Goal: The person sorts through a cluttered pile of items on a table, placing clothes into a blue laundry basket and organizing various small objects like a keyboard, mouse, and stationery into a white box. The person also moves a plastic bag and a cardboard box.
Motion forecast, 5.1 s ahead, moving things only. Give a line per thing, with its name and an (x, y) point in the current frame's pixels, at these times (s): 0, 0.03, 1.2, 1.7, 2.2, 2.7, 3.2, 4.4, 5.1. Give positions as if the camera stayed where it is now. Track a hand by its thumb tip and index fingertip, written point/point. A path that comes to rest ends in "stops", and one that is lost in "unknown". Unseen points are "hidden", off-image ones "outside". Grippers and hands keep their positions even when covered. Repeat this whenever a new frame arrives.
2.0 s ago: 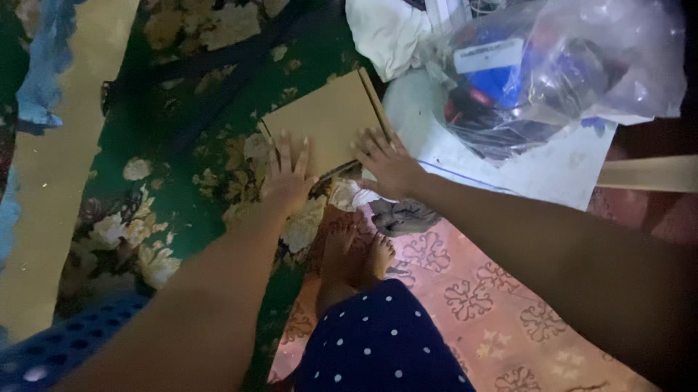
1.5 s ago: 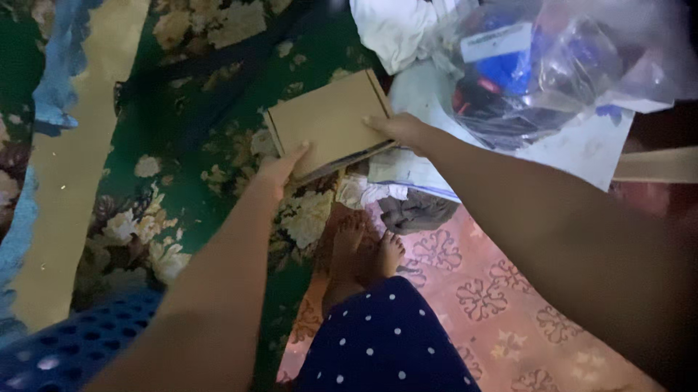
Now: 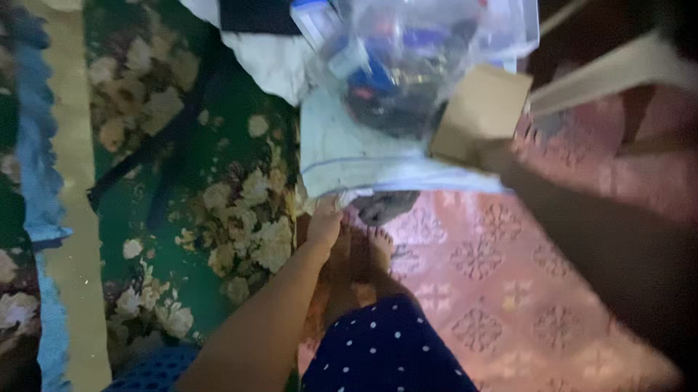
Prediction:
brown cardboard box: (480, 117) (482, 119) hidden (420, 51) stops
black keyboard: (260, 15) (260, 15) outside outside (256, 32) (253, 60) (236, 64) (274, 148) (274, 148)
white and blue mouse box: (317, 22) (317, 22) (317, 22) (317, 22) (317, 22) (317, 22) outside (331, 115) (331, 115)
white garment: (267, 60) (267, 60) (267, 60) (267, 60) (267, 60) (267, 60) (267, 60) (267, 60) (186, 84)
left hand: (340, 211)/(335, 202) (337, 210)/(333, 201) (269, 68)/(270, 74) (275, 102)/(280, 113) (264, 87)/(269, 118) (274, 117)/(257, 142) (249, 110)/(259, 139) (294, 135)/(294, 153) (175, 67)/(217, 75)
right hand: (486, 137)/(496, 137) (483, 140)/(495, 139) (302, 18)/(297, 24) (314, 64)/(309, 68) (333, 113)/(341, 116) (328, 42)/(343, 24) outside (313, 94)/(320, 87) (237, 128)/(230, 118)

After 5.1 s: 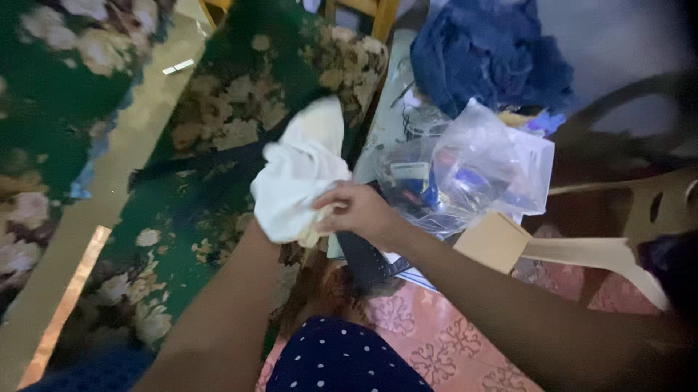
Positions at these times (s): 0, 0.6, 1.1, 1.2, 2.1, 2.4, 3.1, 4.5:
white garment: (300, 174) (114, 388) outside outside outside stops
left hand: (294, 150)/(318, 159) (87, 318)/(146, 288) outside outside (170, 247)/(130, 190) (231, 143)/(209, 102) outside outside/(270, 1)
right hand: (325, 229)/(320, 214) (209, 291)/(194, 286) outside outside (359, 180)/(359, 169) (406, 121)/(403, 115) outside outside

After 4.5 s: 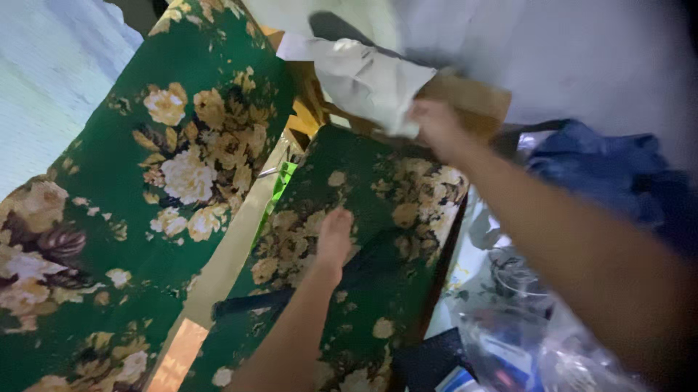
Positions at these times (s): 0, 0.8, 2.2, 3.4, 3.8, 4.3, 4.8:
white cloth: (365, 83) outside outside outside stops
black belt: (351, 272) (351, 272) (351, 272) (351, 272) (351, 272) (337, 262) (278, 282)
left hand: (346, 210)/(343, 207) (338, 363)/(347, 356) outside outside (248, 367)/(227, 344) (266, 357)/(253, 340) (262, 373)/(228, 334)
right hand: (407, 113)/(403, 113) (392, 348)/(358, 358) outside (344, 345)/(351, 317) (380, 252)/(394, 240) (393, 220)/(395, 217) (313, 286)/(321, 267)

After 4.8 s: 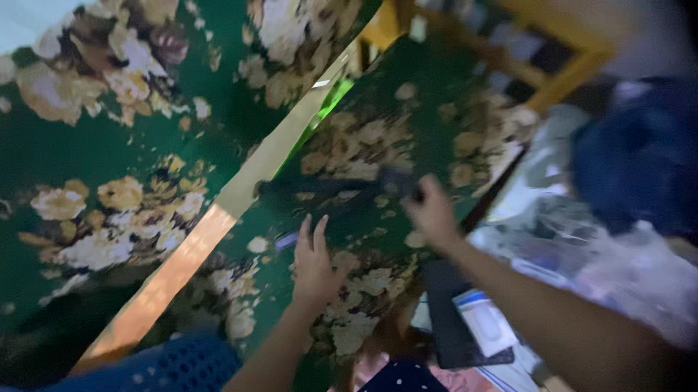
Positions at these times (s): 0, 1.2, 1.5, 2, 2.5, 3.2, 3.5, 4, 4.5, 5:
black belt: (354, 191) hidden hidden hidden hidden outside outside (415, 92) stops
blue laundry basket: (158, 367) (158, 367) (158, 367) (158, 367) (158, 367) (158, 367) (158, 367) outside outside (239, 322)
left hand: (346, 259)/(325, 215) outside outside outside outside outside outside outside outside (4, 336)/(21, 330)
right hand: (404, 200)/(415, 185) outside outside outside outside outside outside outside (266, 383)/(269, 380) (415, 301)/(412, 295)

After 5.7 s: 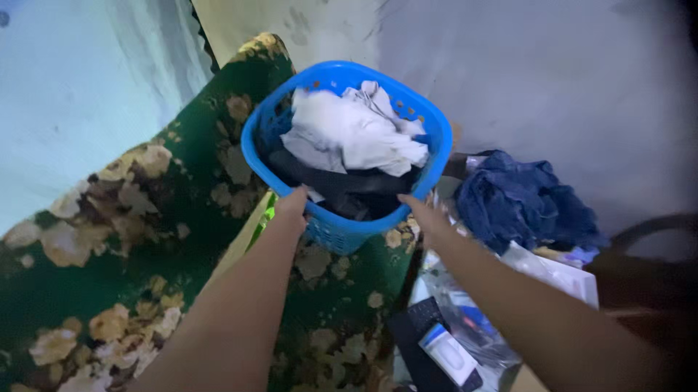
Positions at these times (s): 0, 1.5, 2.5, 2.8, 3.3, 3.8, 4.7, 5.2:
brown cardboard box: (529, 381) (529, 381) (529, 381) outside (573, 391) stops
blue laundry basket: (347, 152) (321, 174) stops
clear plastic bag of items: (496, 305) (496, 305) (496, 305) (496, 305) (561, 318) (539, 303) (493, 303) (414, 269)
left hand: (301, 188)/(299, 194) (323, 285)/(314, 298) (386, 358)/(385, 364) (427, 341)/(425, 344) (547, 320)/(545, 332) (559, 338)/(543, 338) (509, 324)/(511, 338) (419, 301)/(422, 316)
right hand: (395, 196)/(413, 201) (444, 320)/(453, 313) outside outside/(661, 391) (629, 368)/(630, 367) (610, 388)/(605, 362) (478, 356)/(507, 339) (407, 321)/(402, 306)

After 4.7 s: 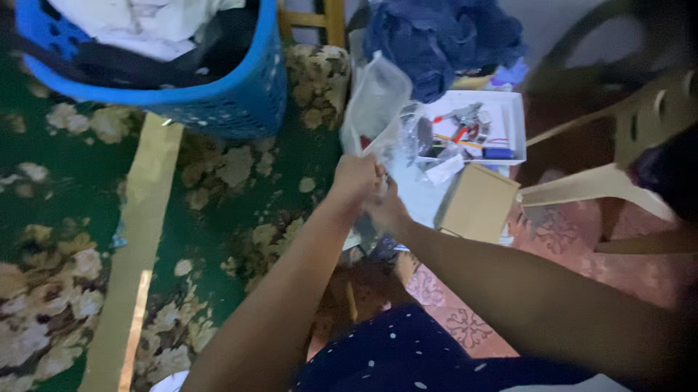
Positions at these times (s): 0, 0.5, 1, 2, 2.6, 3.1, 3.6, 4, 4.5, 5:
black keyboard: (369, 211) (369, 211) (369, 211) (369, 211) (369, 211) (369, 211) (372, 206) (379, 204) (379, 196) (388, 188)
white and blue mouse box: (381, 212) (381, 212) (381, 212) (381, 212) (381, 212) (352, 219) (349, 221) (364, 203) (371, 190) (379, 182)
clear plastic bag of items: (371, 147) (290, 140) (166, 207) (240, 179) (257, 173) stops
left hand: (374, 160)/(379, 171) (263, 169)/(272, 181) (215, 185)/(222, 186) (278, 163)/(275, 160) (333, 229)/(327, 235) (356, 223)/(353, 222) (363, 203)/(361, 218) (371, 198)/(346, 211) (366, 193)/(344, 189) (388, 174)/(372, 154)
right hand: (364, 198)/(392, 175) (289, 192)/(286, 181) (290, 206)/(292, 197) (394, 222)/(392, 220) (418, 228)/(420, 221) (426, 209)/(427, 204) (410, 205)/(413, 209) (405, 199)/(409, 205) (421, 188)/(429, 178) (439, 154)/(448, 150)

